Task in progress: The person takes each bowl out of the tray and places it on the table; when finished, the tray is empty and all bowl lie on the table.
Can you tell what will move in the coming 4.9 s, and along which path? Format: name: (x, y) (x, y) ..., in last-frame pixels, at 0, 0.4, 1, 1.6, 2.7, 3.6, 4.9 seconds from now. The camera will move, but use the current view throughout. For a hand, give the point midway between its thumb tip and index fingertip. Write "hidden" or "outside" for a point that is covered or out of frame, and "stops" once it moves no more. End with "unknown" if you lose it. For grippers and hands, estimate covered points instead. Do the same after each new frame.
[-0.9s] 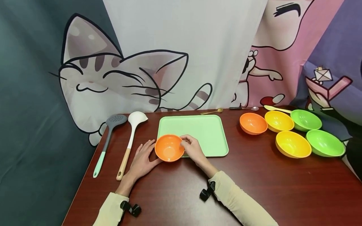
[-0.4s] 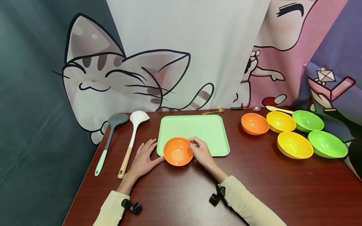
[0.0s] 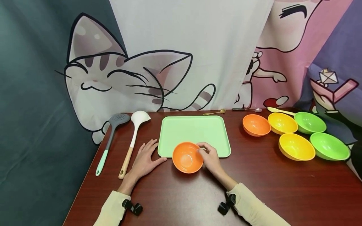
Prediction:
orange bowl: (188, 158) (197, 169) (211, 170) (229, 166) (259, 150) (267, 148) (267, 148)
right hand: (196, 149) (204, 157) (218, 157) (239, 155) (275, 155) (283, 156) unknown

